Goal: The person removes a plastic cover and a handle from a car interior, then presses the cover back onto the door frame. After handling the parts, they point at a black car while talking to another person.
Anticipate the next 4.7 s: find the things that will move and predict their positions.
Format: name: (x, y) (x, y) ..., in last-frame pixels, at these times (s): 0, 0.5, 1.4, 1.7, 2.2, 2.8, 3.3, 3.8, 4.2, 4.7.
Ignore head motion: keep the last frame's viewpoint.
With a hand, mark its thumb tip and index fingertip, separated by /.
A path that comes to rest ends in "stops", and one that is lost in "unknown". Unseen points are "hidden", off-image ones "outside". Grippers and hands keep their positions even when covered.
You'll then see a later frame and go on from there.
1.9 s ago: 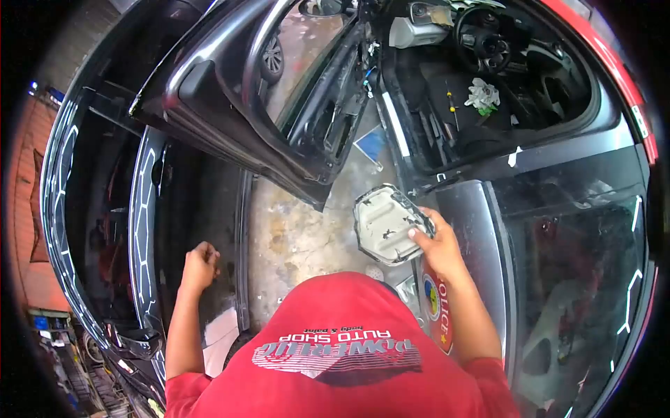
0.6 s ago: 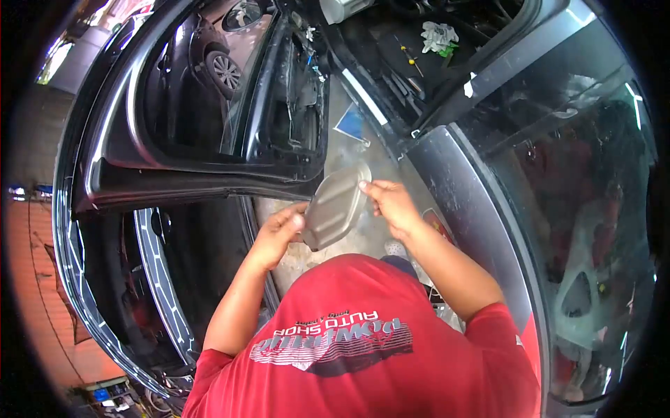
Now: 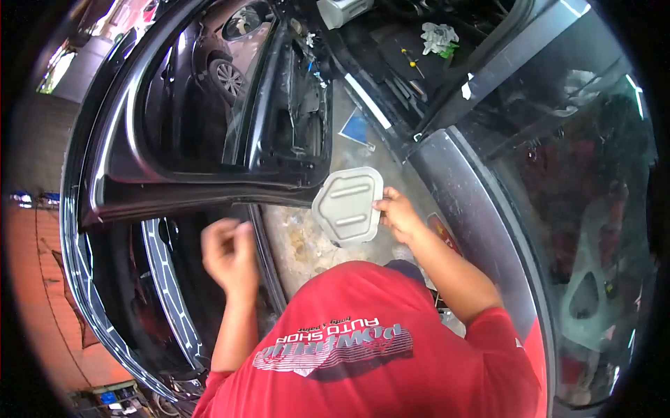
medium grey angular plastic cover: (349, 205) (342, 200) (316, 149) (274, 144) (264, 124) (264, 122) (264, 132) (263, 132) (263, 127) (264, 126)
dark grey car door: (243, 115) (243, 120) (224, 129) (223, 133) (235, 124) (236, 135) (236, 134) (239, 121) (236, 130) (242, 112)
left hand: (245, 227)/(230, 221) (120, 168)/(87, 195) (115, 192)/(102, 199) (114, 204)/(107, 202) (102, 230)/(101, 228) (111, 212)/(106, 228) (101, 222)/(99, 236) (116, 188)/(118, 192) (110, 213)/(104, 229) (114, 188)/(119, 184)
right hand: (373, 204)/(371, 193) (364, 195)/(366, 185) (322, 152)/(316, 150) (280, 145)/(274, 142) (257, 142)/(256, 135) (258, 134)/(255, 127) (268, 134)/(276, 119) (262, 137)/(275, 122) (253, 126)/(263, 112) (256, 118)/(267, 107)

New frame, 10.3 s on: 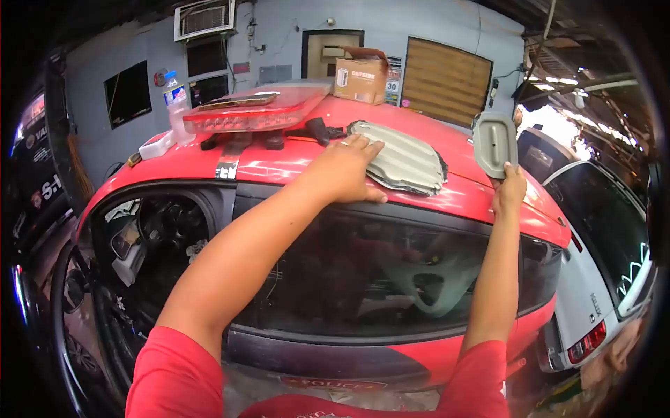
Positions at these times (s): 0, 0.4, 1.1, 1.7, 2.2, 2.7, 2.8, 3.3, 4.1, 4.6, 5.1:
small grey oval plastic cover: (494, 145) (361, 172) (202, 303) (217, 371) (167, 362) (135, 342) (133, 335) (136, 330) (121, 333) (116, 325) (116, 326)
large grey ribbed plastic cover: (400, 159) (426, 155) (426, 155) hidden hidden hidden hidden hidden hidden hidden hidden
dark grey car door: (94, 340) (94, 340) (94, 340) (94, 340) (85, 326) (79, 334) (84, 335) (103, 357) (98, 335) (99, 337) (97, 322)
left hand: (377, 191)/(376, 146) (292, 224)/(271, 162) (171, 309)/(166, 303) unknown
right hand: (508, 163)/(504, 156) (395, 196)/(396, 179) (224, 302)/(220, 289) (226, 357)/(222, 347) (172, 349)/(170, 344) (141, 335)/(141, 335) (139, 330)/(139, 330) (137, 323)/(137, 320) (120, 324)/(122, 321) (109, 316)/(114, 312) (107, 319)/(111, 317)

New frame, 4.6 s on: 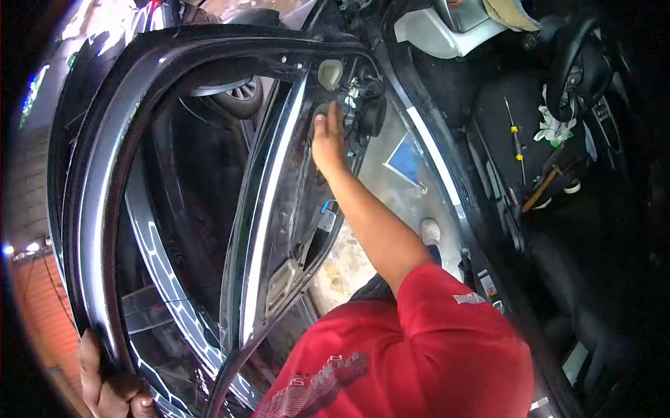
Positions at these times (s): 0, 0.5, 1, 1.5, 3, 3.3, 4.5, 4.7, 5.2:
dark grey car door: (264, 214) (275, 215) (279, 212) (279, 220) (264, 258) (260, 260) (220, 381) stops
left hand: (141, 397)/(131, 377) (137, 379)/(132, 364) (119, 373)/(119, 368) (123, 373)/(122, 365) (114, 360)/(111, 366) (113, 358)/(109, 361) (309, 382)/(303, 381) outside/(308, 408) outside
right hand: (317, 116)/(336, 103) (307, 128)/(322, 111) (309, 153)/(322, 138) (317, 124)/(341, 104) (347, 132)/(340, 112) (387, 148)/(382, 136) (420, 341)/(422, 333) outside/(426, 412) unknown

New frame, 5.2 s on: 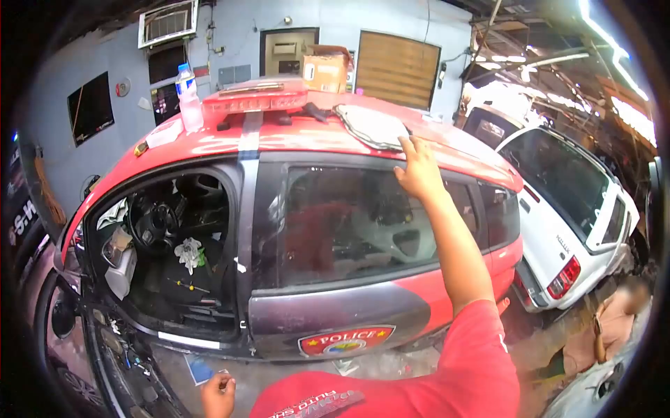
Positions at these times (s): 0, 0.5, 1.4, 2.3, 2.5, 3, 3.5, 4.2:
large grey ribbed plastic cover: (374, 126) (377, 125) (445, 96) (435, 307) (439, 311) (438, 290) (457, 256) (572, 133)
long thin orange strip: (450, 148) (450, 148) (433, 135) (459, 172) (439, 189) (404, 240) (436, 292) (443, 107)
left hand: (233, 377)/(228, 373) (347, 183)/(344, 157) (358, 124)/(341, 113) (366, 120)/(357, 104) (432, 161)/(435, 140) (432, 169)/(434, 155) (413, 286)/(422, 262) (413, 105)/(420, 99)
right hand: (399, 167)/(403, 138) (414, 143)/(410, 132) (484, 131)/(477, 128) (467, 324)/(458, 318) (470, 328)/(462, 322) (451, 313)/(443, 308) (478, 284)/(474, 278) (587, 199)/(584, 187)

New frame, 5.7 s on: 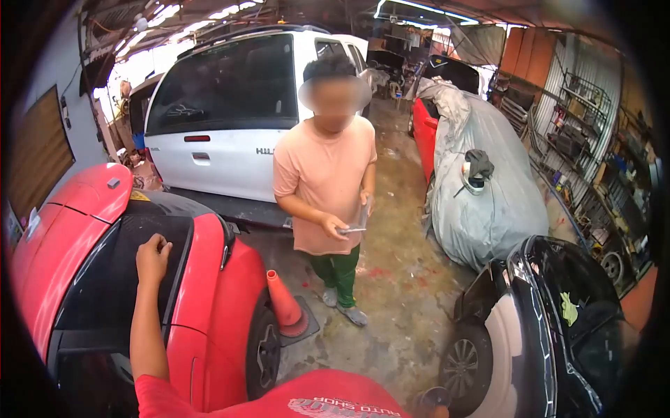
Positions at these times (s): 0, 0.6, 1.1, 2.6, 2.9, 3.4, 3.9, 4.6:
large grey ribbed plastic cover: hidden (358, 328) (338, 338) (382, 314) (429, 341) (478, 407) (501, 400) (509, 378)
left hand: (171, 245)/(166, 247) (338, 333)/(342, 318) (330, 335)/(330, 331) (370, 312)/(387, 286) (426, 332)/(449, 302) (495, 391)/(526, 368) (519, 385)/(543, 361) (528, 363)/(546, 344)
right hand: (427, 410)/(430, 408) (384, 330)/(379, 324) (492, 325)/(523, 311) (434, 362)/(465, 342) (471, 411)/(501, 409) outside outside (531, 416)/outside

